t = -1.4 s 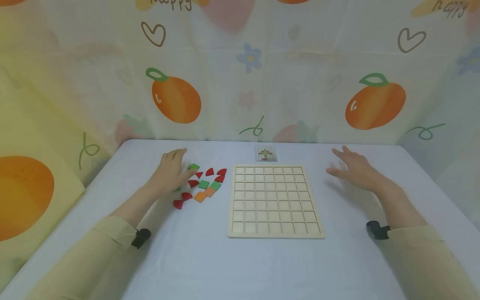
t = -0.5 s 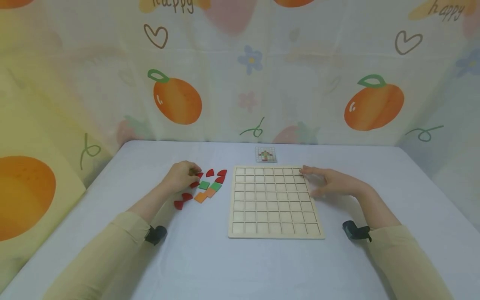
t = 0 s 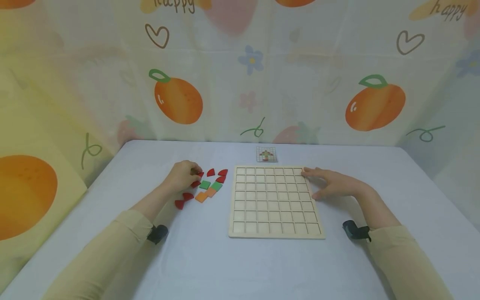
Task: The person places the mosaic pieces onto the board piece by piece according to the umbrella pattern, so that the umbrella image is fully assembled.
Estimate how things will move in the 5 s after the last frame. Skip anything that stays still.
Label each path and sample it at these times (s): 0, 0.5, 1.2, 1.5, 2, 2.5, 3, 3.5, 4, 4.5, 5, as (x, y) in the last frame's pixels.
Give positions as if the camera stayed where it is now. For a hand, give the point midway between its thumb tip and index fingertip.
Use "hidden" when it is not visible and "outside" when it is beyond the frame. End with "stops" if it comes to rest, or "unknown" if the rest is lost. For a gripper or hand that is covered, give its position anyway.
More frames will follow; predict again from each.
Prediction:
red triangle tile: (200, 174) (200, 174) (220, 170) (245, 170) (269, 159) (270, 173) (273, 178) stops
left hand: (198, 175) (198, 175) (215, 170) (240, 168) (264, 157) (265, 170) (268, 175) (268, 176) (268, 173) (251, 152) (216, 149)

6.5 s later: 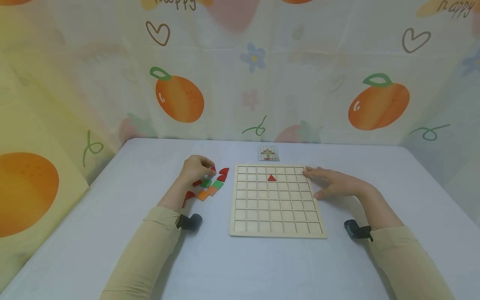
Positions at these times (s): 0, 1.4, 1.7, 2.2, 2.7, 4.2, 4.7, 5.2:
red quarter-circle tile: (213, 170) (215, 168) (219, 166) (235, 166) (253, 174) (263, 184) stops
left hand: (210, 169) (213, 167) (217, 164) (233, 164) (251, 172) (260, 182) stops

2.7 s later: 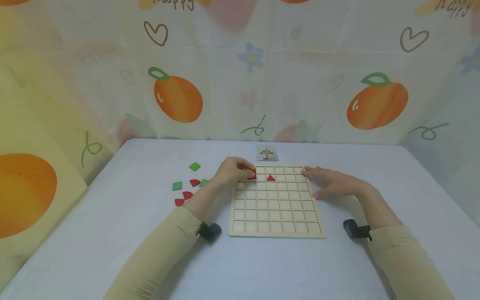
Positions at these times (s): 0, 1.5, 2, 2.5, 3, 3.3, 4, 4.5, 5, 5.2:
red quarter-circle tile: (252, 174) (262, 184) stops
left hand: (250, 172) (259, 182) (259, 183) (259, 182) (254, 175) (240, 164) (220, 166) stops

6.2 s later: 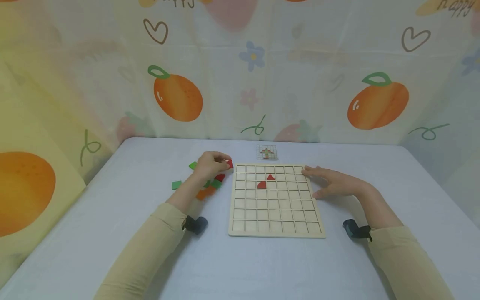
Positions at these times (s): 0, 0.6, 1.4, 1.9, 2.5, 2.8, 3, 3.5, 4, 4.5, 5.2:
red quarter-circle tile: (229, 163) (246, 172) (251, 187) (251, 192) stops
left hand: (226, 163) (242, 171) (247, 184) (249, 189) (248, 191) (247, 191) (247, 191) (244, 184) (212, 160) (189, 158) (190, 165)

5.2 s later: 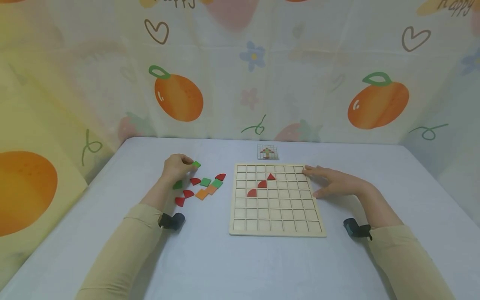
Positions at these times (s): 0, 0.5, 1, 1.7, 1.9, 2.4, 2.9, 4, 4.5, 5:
bright green square tile: (196, 165) (196, 165) (197, 165) (207, 163) (216, 162) (241, 168) (254, 174) (269, 180) (271, 182) (272, 183)
left hand: (190, 165) (191, 164) (191, 163) (201, 161) (210, 161) (235, 166) (248, 172) (262, 177) (264, 179) (265, 180)

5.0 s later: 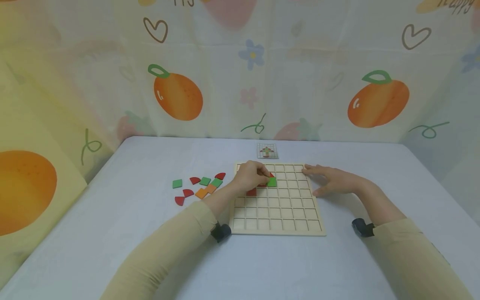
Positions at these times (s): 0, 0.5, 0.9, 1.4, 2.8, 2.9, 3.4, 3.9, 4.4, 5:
left hand: (265, 179) (265, 179) (264, 177) (243, 160) (173, 178) (173, 179) (173, 181) (173, 181) (174, 180) (175, 176)

